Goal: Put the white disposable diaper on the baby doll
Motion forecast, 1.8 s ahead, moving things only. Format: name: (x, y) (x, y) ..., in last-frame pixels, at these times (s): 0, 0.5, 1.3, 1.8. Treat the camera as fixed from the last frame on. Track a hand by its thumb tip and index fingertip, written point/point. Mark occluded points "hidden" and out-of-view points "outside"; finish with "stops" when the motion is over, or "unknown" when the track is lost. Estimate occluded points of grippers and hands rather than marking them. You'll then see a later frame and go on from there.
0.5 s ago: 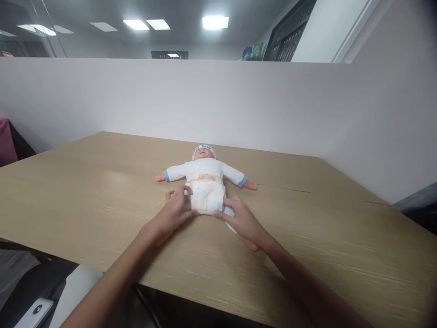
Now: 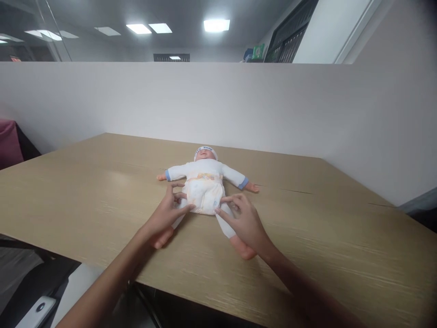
baby doll in white outfit: (204, 179) (204, 179) (205, 181) (211, 188)
white disposable diaper: (203, 195) (202, 194) (206, 198) (219, 208)
left hand: (193, 203)/(185, 187) (175, 185)/(173, 182) (184, 174)/(181, 169) (182, 183)/(177, 181)
right hand: (219, 208)/(220, 204) (231, 197)/(233, 192) (229, 182)/(231, 175) (232, 182)/(233, 176)

